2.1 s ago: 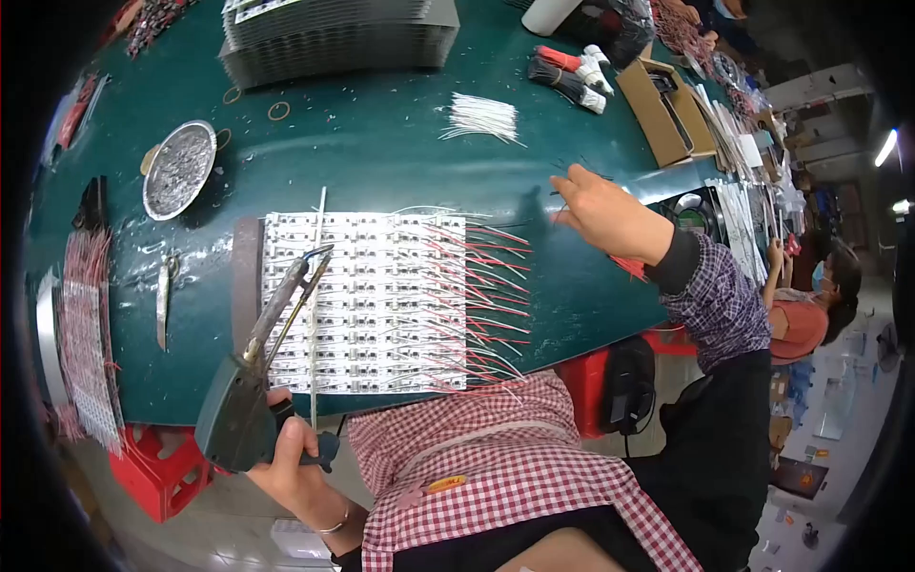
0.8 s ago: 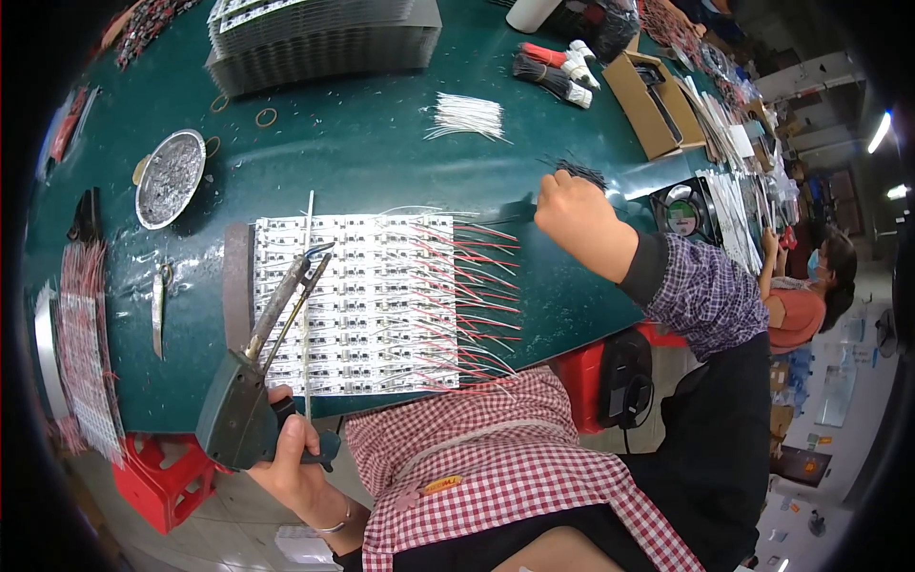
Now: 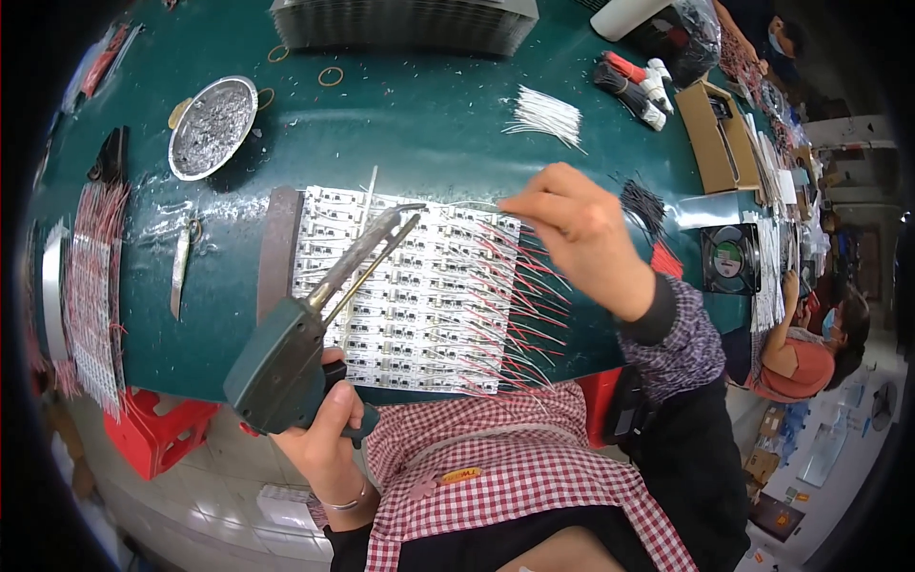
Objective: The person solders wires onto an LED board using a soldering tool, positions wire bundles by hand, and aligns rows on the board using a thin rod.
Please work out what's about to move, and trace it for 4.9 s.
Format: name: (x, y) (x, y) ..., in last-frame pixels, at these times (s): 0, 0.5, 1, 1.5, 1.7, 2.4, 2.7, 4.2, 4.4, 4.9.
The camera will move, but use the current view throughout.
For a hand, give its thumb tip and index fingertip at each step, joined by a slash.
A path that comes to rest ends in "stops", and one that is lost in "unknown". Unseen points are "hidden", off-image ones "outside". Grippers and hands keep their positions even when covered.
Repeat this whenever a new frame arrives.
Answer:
green soldering gun: (296, 332) (339, 312) (362, 311) (365, 309) (357, 312) (352, 311) (359, 310) (352, 314) (346, 322) (358, 329)
small bunch of black wires: (486, 207) (443, 218) (442, 219) (442, 220) (442, 220) (442, 219) hidden (442, 220) (447, 221) (439, 235)
left hand: (341, 388)/(295, 338) (362, 366)/(330, 332) (379, 359)/(354, 335) (389, 359)/(367, 346) (385, 362)/(362, 348) (376, 357)/(359, 345) (376, 363)/(355, 335) (372, 365)/(348, 334) (367, 372)/(342, 343) (380, 375)/(361, 365)
right hand: (525, 217)/(515, 205) (471, 232)/(452, 220) (477, 236)/(454, 218) (477, 236)/(453, 217) (477, 236)/(453, 217) (471, 241)/(456, 220) unknown

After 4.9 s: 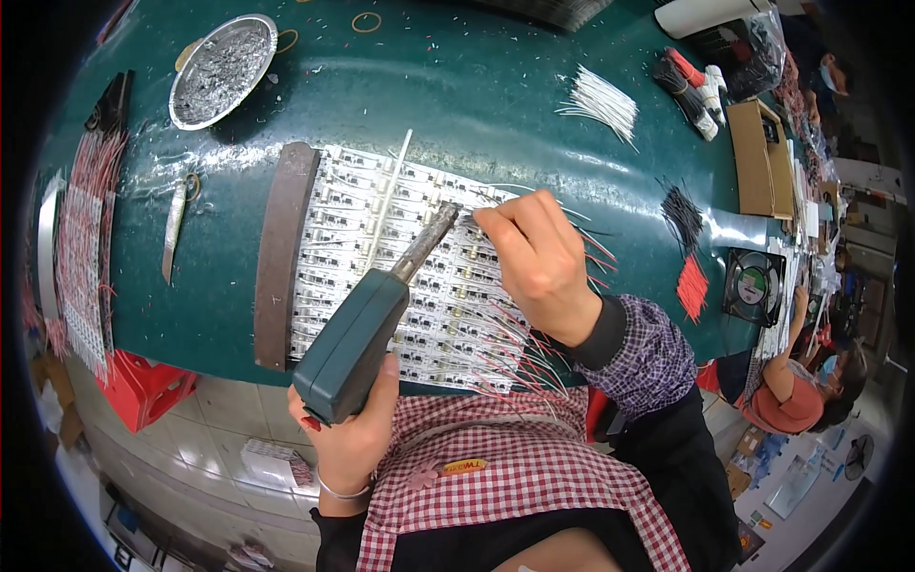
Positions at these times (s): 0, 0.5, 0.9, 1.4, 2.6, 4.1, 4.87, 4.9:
green soldering gun: (369, 309) (365, 313) (357, 318) (365, 329) (351, 341) (348, 358) (365, 365) (365, 365)
small bunch of black wires: (472, 214) (473, 214) (472, 221) (469, 231) (466, 246) (462, 260) (457, 269) (457, 269)
left hand: (389, 362)/(368, 349) (391, 366)/(370, 352) (375, 372)/(350, 340) (389, 380)/(370, 371) (379, 384)/(358, 373) (376, 400)/(356, 390) (378, 409)/(367, 399) (379, 409)/(368, 399)
right hand: (506, 237)/(485, 212) (505, 240)/(488, 214) (505, 244)/(488, 220) (502, 251)/(483, 231) (500, 264)/(480, 244) (496, 286)/(480, 261) (491, 296)/(473, 272) (491, 296)/(472, 272)

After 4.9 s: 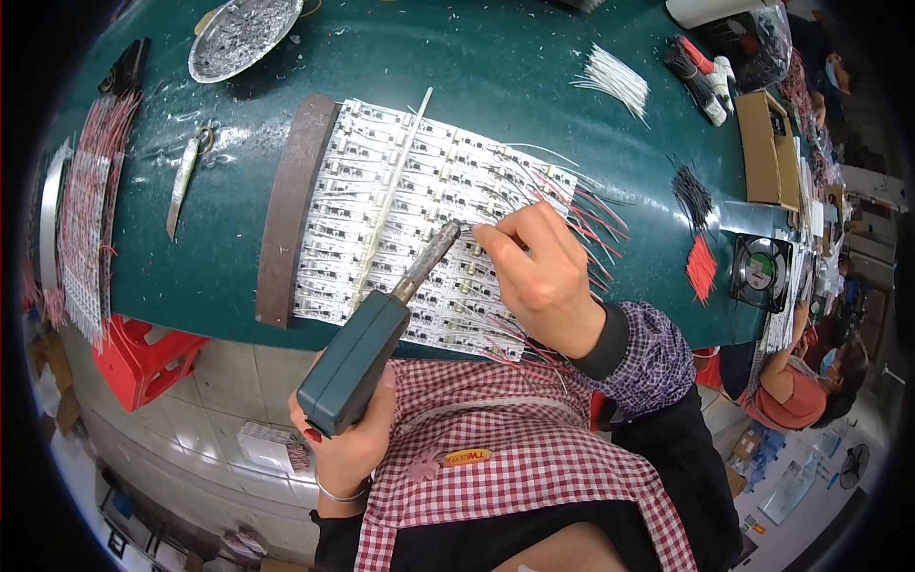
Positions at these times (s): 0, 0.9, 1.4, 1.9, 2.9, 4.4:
green soldering gun: (370, 327) (351, 338) (360, 345) (360, 346) (352, 360) (346, 374)
small bunch of black wires: (470, 229) (466, 244) (465, 245) (464, 246) (460, 265) (459, 279)
left hand: (383, 375)/(372, 363) (378, 382)/(360, 371) (376, 386)/(362, 377) (379, 391)/(366, 380) (366, 408)/(346, 379) (374, 412)/(357, 403)

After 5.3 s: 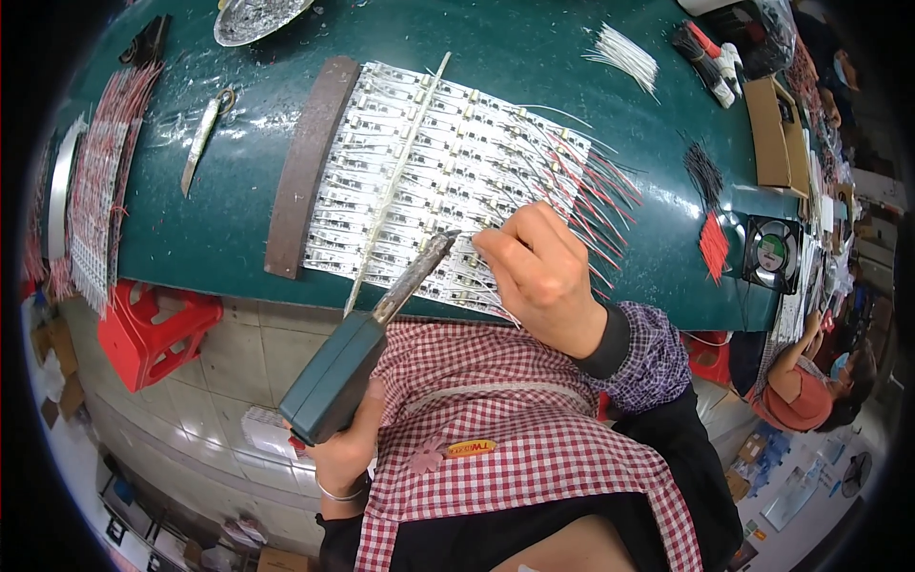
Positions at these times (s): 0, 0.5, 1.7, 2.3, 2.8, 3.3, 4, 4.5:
green soldering gun: (349, 343) (309, 335) (317, 320) (306, 316) (301, 319) (302, 318) (312, 311) (305, 319)
small bunch of black wires: hidden hidden hidden (678, 134) (672, 128) (735, 116) (638, 142) (621, 156)
left hand: (373, 388)/(354, 366) (344, 376)/(315, 341) (358, 361)/(327, 328) (341, 356)/(308, 326) (338, 357)/(307, 329) (340, 355)/(304, 327) (344, 349)/(328, 329) (340, 362)/(315, 330)
right hand: (502, 252)/(491, 242) (531, 251)/(539, 243) (687, 177)/(687, 165) (687, 144)/(690, 138) (680, 135)/(682, 132) (737, 115)/(738, 114) (657, 164)/(653, 163) (644, 177)/(643, 170)

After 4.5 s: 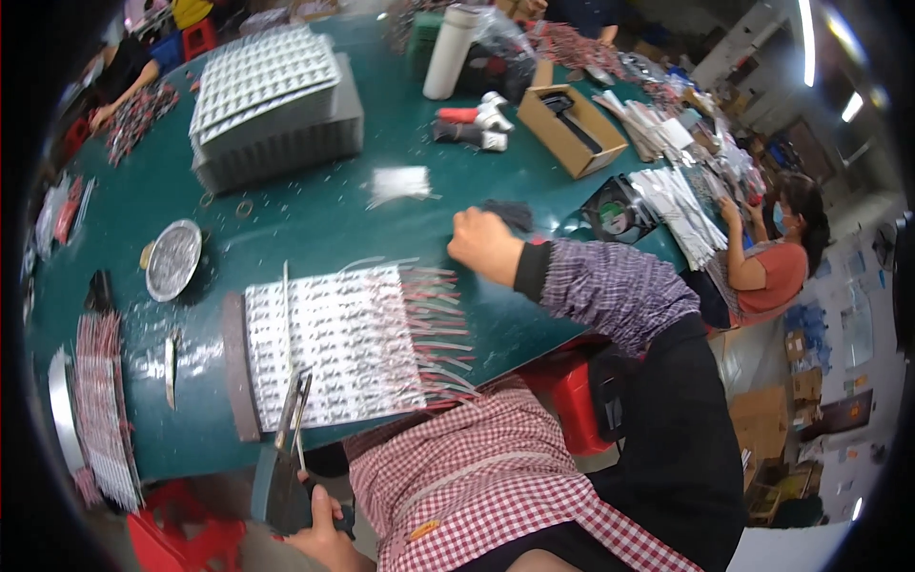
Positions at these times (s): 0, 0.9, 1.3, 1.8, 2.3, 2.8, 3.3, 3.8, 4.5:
green soldering gun: (280, 466) (310, 477) (327, 472) (325, 478) (323, 474) (324, 476) (319, 487) stops
small bunch of black wires: (449, 249) (360, 379) (360, 379) (359, 378) (359, 377) (359, 377) (362, 384) (361, 391) (363, 392)
left hand: (317, 489)/(292, 473) (344, 501)/(318, 487) (356, 495)/(342, 491) (358, 500)/(342, 496) (353, 495)/(339, 492) (357, 497)/(342, 494) (352, 505)/(337, 501) stops
right hand: (475, 250)/(472, 246) (381, 381)/(366, 379) (388, 383)/(367, 378) (389, 386)/(367, 378) (388, 385)/(368, 377) (388, 386)/(368, 377) (389, 387)/(371, 384) stops

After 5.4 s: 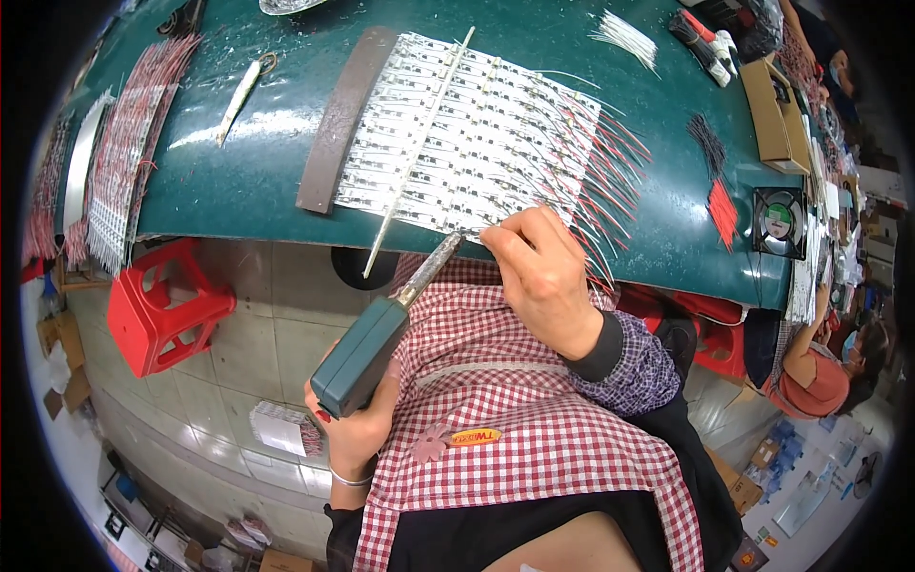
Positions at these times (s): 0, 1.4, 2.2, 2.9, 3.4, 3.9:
green soldering gun: (373, 329) (327, 312) (374, 250) (385, 223) (357, 211) (381, 211)
left hand: (389, 366)/(376, 353) (358, 346)/(338, 322) (405, 298)/(386, 278) (424, 281)/(394, 246) (405, 272)/(375, 235) (428, 266)/(400, 227)
right hand: (501, 245)/(492, 235) (686, 160)/(688, 158) (772, 518)/(748, 523) unknown

